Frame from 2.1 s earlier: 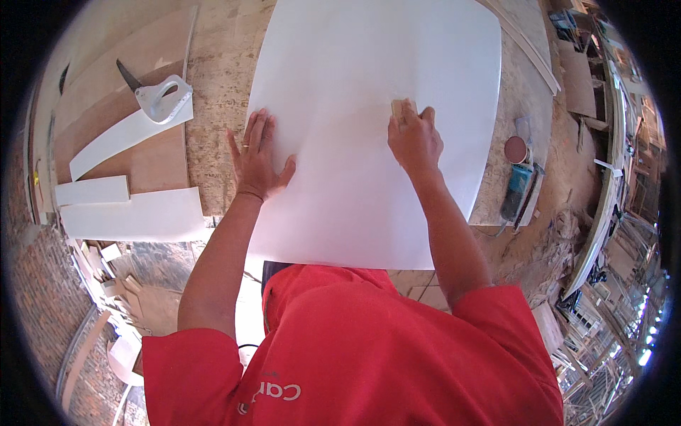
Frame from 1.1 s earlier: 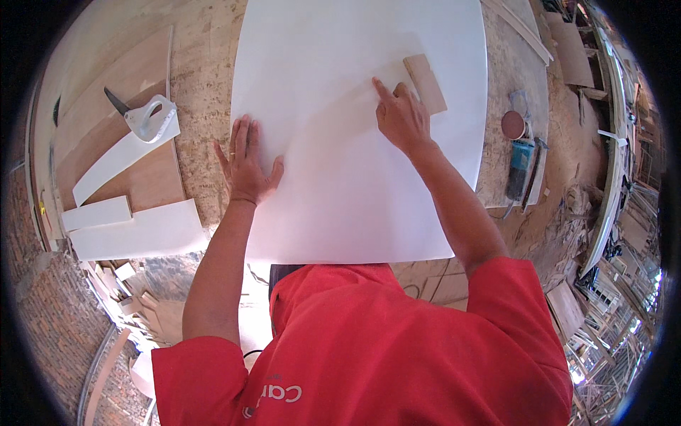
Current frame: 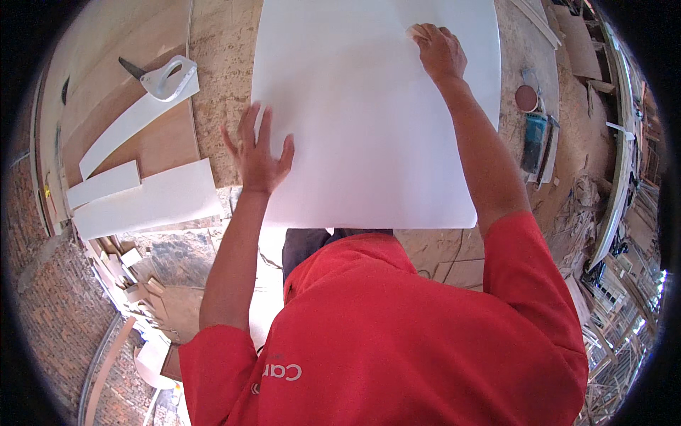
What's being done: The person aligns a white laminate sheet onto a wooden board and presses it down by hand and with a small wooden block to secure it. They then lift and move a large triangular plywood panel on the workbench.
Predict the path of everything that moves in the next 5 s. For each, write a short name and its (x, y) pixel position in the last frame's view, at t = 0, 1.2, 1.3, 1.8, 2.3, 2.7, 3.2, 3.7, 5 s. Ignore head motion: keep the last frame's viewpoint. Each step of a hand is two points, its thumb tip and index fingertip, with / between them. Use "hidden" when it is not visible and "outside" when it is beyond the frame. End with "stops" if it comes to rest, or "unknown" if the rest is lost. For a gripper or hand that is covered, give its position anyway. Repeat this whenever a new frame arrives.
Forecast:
small wooden block: (422, 35) (343, 187) (342, 189) (354, 26) (351, 27) (349, 27) (346, 28) (317, 231) outside
left hand: (287, 138)/(268, 112) (277, 187)/(278, 187) (279, 188)/(280, 188) (276, 213)/(273, 212) (276, 229)/(272, 226) (279, 227)/(275, 222) (276, 212)/(275, 210) (269, 192)/(276, 190) (277, 230)/(278, 226)
right hand: (418, 36)/(424, 27) (319, 177)/(339, 178) (316, 177)/(334, 179) (317, 17)/(337, 22) outside outside (306, 19)/(329, 22) (294, 217)/(311, 221) outside

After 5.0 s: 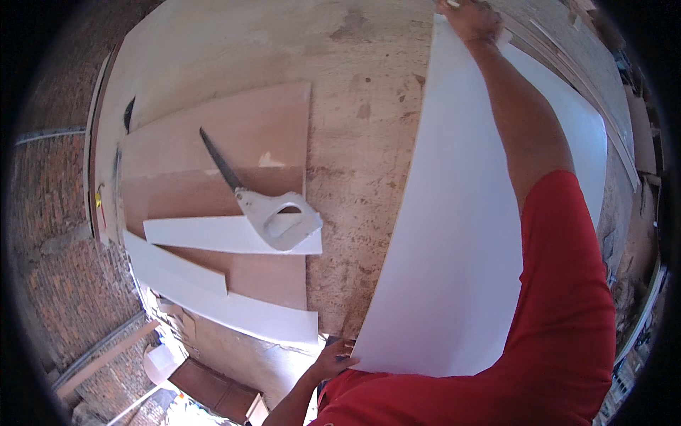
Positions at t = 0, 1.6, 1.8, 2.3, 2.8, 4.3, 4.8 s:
small wooden block: (478, 20) (438, 200) (457, 88) (458, 14) (468, 118) (465, 60) (469, 30)
right hand: (436, 5)/(453, 6) (400, 177)/(416, 181) (411, 65)/(431, 68) outside/(435, 3) (417, 95)/(438, 96) (414, 31)/(432, 37) (427, 7)/(446, 7)

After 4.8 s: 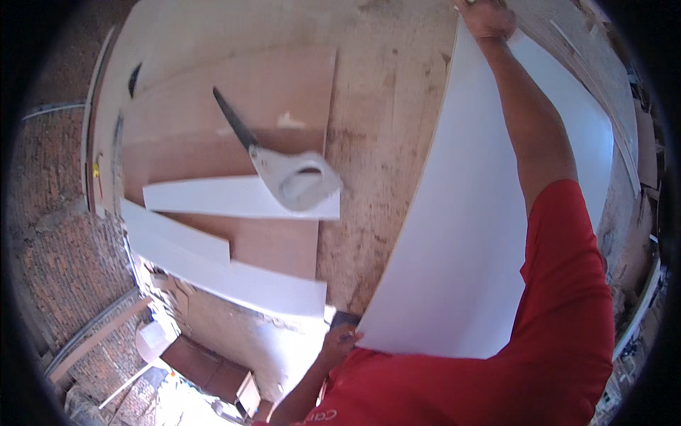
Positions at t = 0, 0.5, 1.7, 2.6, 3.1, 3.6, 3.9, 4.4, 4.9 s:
small wooden block: (492, 20) (441, 218) (493, 148) (530, 102) (417, 335) (449, 318) (508, 229) (557, 72) (566, 113)
left hand: (361, 335)/(358, 333) (339, 303)/(367, 313) (429, 269)/(430, 234) (415, 264)/(426, 236) (406, 242)/(424, 221) (421, 247)/(423, 220) (431, 268)/(428, 229) (429, 283)/(423, 241) (430, 275)/(427, 233)
right hand: outside (405, 194)/(426, 195) (463, 119)/(474, 125) (490, 58)/(502, 66) (399, 318)/(410, 329) (435, 299)/(442, 311) (490, 204)/(497, 217) (536, 41)/(541, 48) (541, 77)/(552, 84)

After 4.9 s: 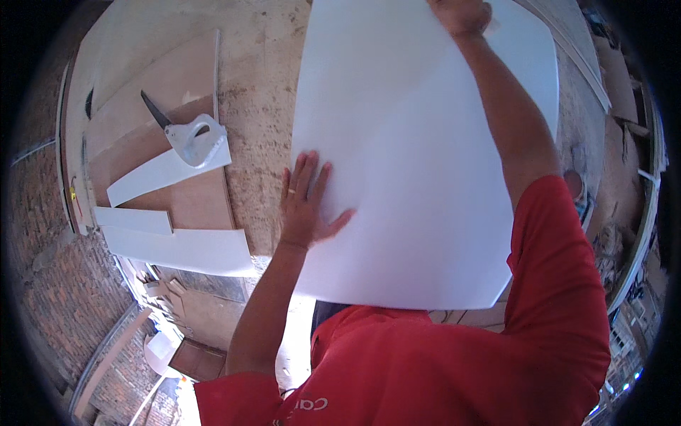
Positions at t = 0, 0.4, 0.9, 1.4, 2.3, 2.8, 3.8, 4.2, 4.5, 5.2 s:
small wooden block: (472, 17) (420, 193) (428, 290) (476, 85) (503, 68) (440, 281) (510, 36) (510, 5) (514, 8) (514, 8)
left hand: (349, 210)/(327, 163) (348, 191)/(323, 150) (362, 179)/(334, 136) (383, 185)/(359, 142) (380, 182)/(360, 139) (385, 161)/(361, 120) (428, 171)/(417, 127) (434, 172)/(424, 126) (433, 170)/(422, 125) (364, 238)/(368, 208)
right hand: outside (395, 190)/(409, 194) (406, 290)/(414, 301) (456, 61)/(468, 71) (472, 39)/(482, 47) (420, 282)/(430, 291) (494, 12)/(500, 20) outside (503, 16)/(523, 9) (427, 293)/(451, 287)

